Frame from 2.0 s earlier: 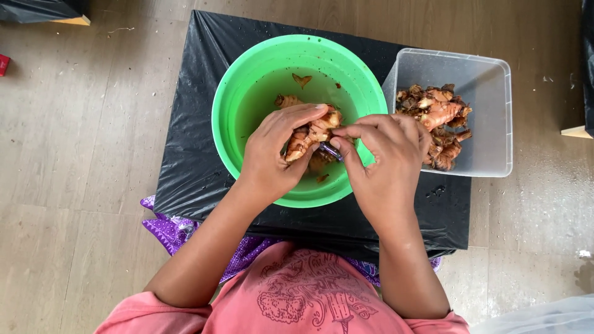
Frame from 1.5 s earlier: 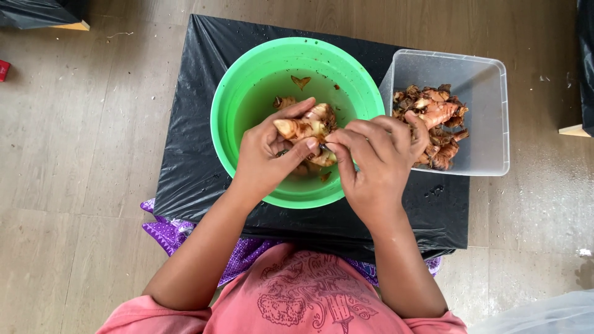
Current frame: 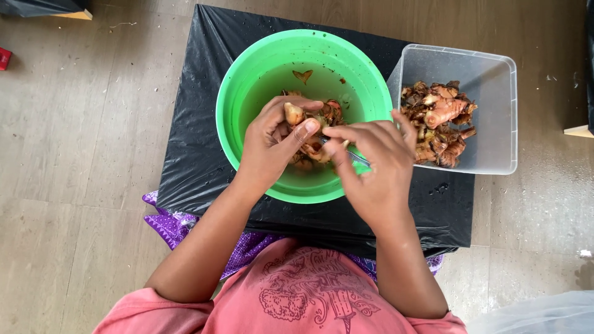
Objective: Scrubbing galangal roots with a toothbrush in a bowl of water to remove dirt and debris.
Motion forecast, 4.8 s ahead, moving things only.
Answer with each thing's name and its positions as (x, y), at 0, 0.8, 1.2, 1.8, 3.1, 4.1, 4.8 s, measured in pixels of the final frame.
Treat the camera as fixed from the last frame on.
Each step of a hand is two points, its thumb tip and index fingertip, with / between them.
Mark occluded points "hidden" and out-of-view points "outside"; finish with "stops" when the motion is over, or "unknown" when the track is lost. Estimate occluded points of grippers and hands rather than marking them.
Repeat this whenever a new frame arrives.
knobby pale galangal root: (306, 128) (311, 130) (314, 131) (314, 132) (303, 139) (302, 137) (302, 148)
left hand: (314, 126)/(318, 110) (321, 149)/(330, 114) (329, 147)/(333, 114) (329, 148)/(331, 108) (295, 156)/(326, 86) (287, 145)/(313, 91) (296, 144)/(329, 108)
right hand: (324, 143)/(328, 134) (320, 137)/(327, 121) (327, 119)/(332, 121) (328, 125)/(334, 128) (316, 142)/(318, 128) (348, 120)/(362, 127) (352, 122)/(344, 115)

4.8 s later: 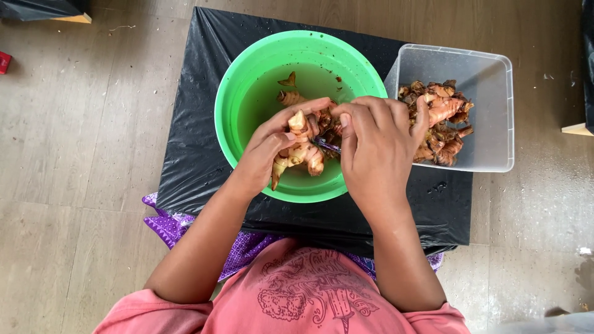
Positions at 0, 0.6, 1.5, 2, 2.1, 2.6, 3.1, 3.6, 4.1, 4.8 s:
knobby pale galangal root: (299, 147) (296, 145) (311, 141) (293, 137) (289, 136) (284, 132) (302, 128) (275, 100) (288, 121) (286, 121)
purple toothbrush: (338, 149) (338, 149) (338, 149) (338, 149) (338, 149) (338, 149) (338, 149) (344, 153) (364, 121) (335, 137)
left hand: (293, 142)/(325, 107) (289, 142)/(318, 101) (310, 147)/(313, 125) (281, 127)/(299, 96) (280, 126)/(298, 95) (273, 116)/(290, 87) (287, 118)/(307, 91) (283, 115)/(276, 91) (266, 140)/(278, 118) (275, 145)/(295, 90)
right hand: (348, 120)/(340, 113) (347, 116)/(349, 116) (331, 140)/(334, 139) (342, 126)/(343, 86) (333, 131)/(332, 106) (298, 160)/(313, 142) (319, 158)/(328, 135) (343, 166)/(345, 143) (377, 137)/(375, 118) (351, 169)/(344, 138)

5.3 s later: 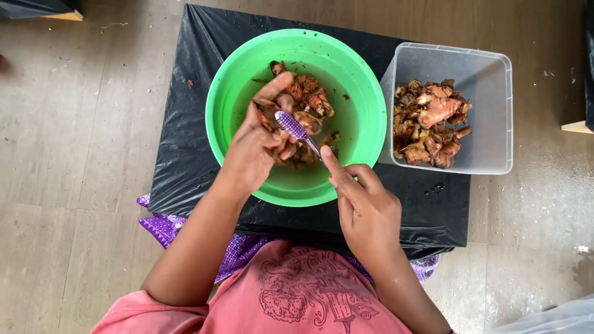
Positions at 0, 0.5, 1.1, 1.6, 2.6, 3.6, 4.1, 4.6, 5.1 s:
knobby pale galangal root: (286, 125) (293, 130) (284, 133) (279, 133) (283, 136) (279, 130) (294, 137) (280, 141) (288, 147)
purple toothbrush: (315, 148) (315, 141) (312, 149) (319, 155) (296, 146) (325, 133) (336, 135) (324, 147) (331, 135)
left hand: (279, 141)/(285, 79) (295, 151)/(309, 87) (287, 144)/(282, 81) (257, 126)/(278, 80) (251, 110)/(285, 75) (286, 142)/(275, 86) (291, 160)/(226, 82) (282, 159)/(241, 74) (279, 166)/(261, 123)
right hand: (339, 182)/(325, 152) (343, 175)/(327, 142) (341, 180)/(328, 153) (336, 186)/(332, 159) (326, 166)/(308, 143) (351, 163)/(340, 134) (355, 167)/(345, 138) (346, 177)/(337, 152) (357, 164)/(344, 139)

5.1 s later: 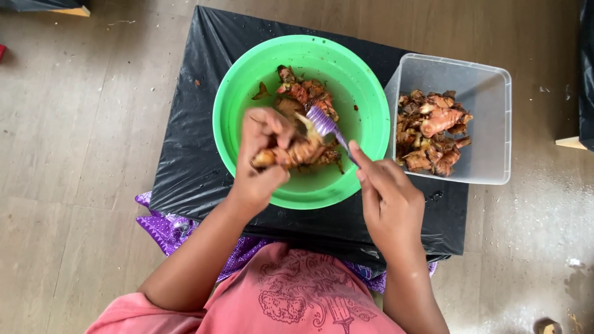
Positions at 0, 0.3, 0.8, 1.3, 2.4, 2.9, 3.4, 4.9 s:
knobby pale galangal root: (295, 151) (293, 146) (285, 144) (281, 138) (279, 127) (284, 126) (289, 123) (305, 121)
purple toothbrush: (344, 143) (345, 147) (331, 155) (334, 150) (338, 151) (337, 150) (316, 152) (331, 143)
left hand: (285, 169)/(270, 126) (283, 167)/(268, 126) (276, 154)/(277, 113) (255, 144)/(265, 117) (251, 104)/(268, 104) (258, 105)/(276, 99) (253, 95)/(284, 96) (281, 113)/(303, 94)
right hand: (363, 170)/(351, 145) (362, 180)/(354, 152) (346, 181)/(340, 158) (346, 178)/(341, 152) (351, 177)/(345, 151) (351, 176)/(344, 150) (336, 177)/(325, 154) (358, 172)/(338, 144)

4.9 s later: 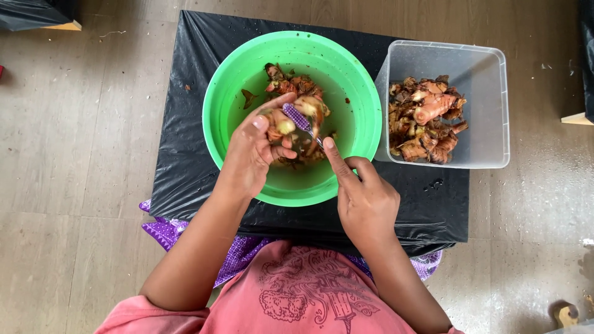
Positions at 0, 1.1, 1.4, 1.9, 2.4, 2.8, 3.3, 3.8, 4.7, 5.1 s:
knobby pale galangal root: (291, 121) (280, 121) (285, 123) (292, 125) (289, 127) (293, 133) (307, 138) (309, 142) (275, 127) (275, 130)
purple toothbrush: (318, 141) (318, 128) (332, 126) (346, 122) (339, 131) (341, 127) (355, 128) (355, 132) (347, 149) (333, 144)
left hand: (265, 115)/(288, 94) (246, 97)/(292, 95) (255, 99)/(296, 99) (264, 101)/(303, 111) (259, 105)/(297, 112) (269, 122)/(297, 118) (293, 159)/(307, 136) (306, 170)/(312, 146) (237, 128)/(274, 108) (232, 127)/(276, 111)
right hand: (348, 168)/(326, 141) (351, 156)/(328, 128) (366, 146)/(340, 125) (381, 144)/(355, 121) (350, 161)/(346, 131) (354, 157)/(348, 126) (340, 157)/(345, 140) (343, 148)/(349, 152) (365, 167)/(343, 163) (348, 166)/(331, 168)

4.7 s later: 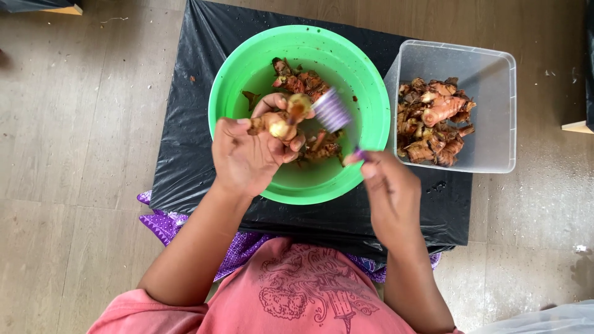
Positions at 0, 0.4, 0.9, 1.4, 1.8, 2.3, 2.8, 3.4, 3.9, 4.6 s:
knobby pale galangal root: (282, 121) (282, 124) (283, 115) (290, 123) (279, 114) (282, 126) (284, 130) (290, 116) (295, 114) (299, 124)
purple toothbrush: (354, 146) (340, 141) (344, 146) (345, 138) (358, 143) (339, 150) (341, 146) (367, 127) (332, 138) (325, 141)
left hand: (244, 120)/(282, 101) (239, 119)/(283, 104) (244, 100)/(284, 105) (256, 98)/(292, 108) (246, 99)/(277, 100) (278, 133)/(258, 127) (277, 148)/(268, 119) (298, 140)/(296, 91) (301, 138)/(297, 99) (296, 142)/(292, 73)
right hand: (372, 164)/(349, 160) (354, 163)/(337, 165) (359, 159)/(353, 145) (362, 153)/(355, 142) (375, 155)/(368, 144) (350, 158)/(346, 153) (354, 156)/(350, 148) (380, 150)/(380, 122) (346, 161)/(338, 147) (342, 163)/(333, 151)

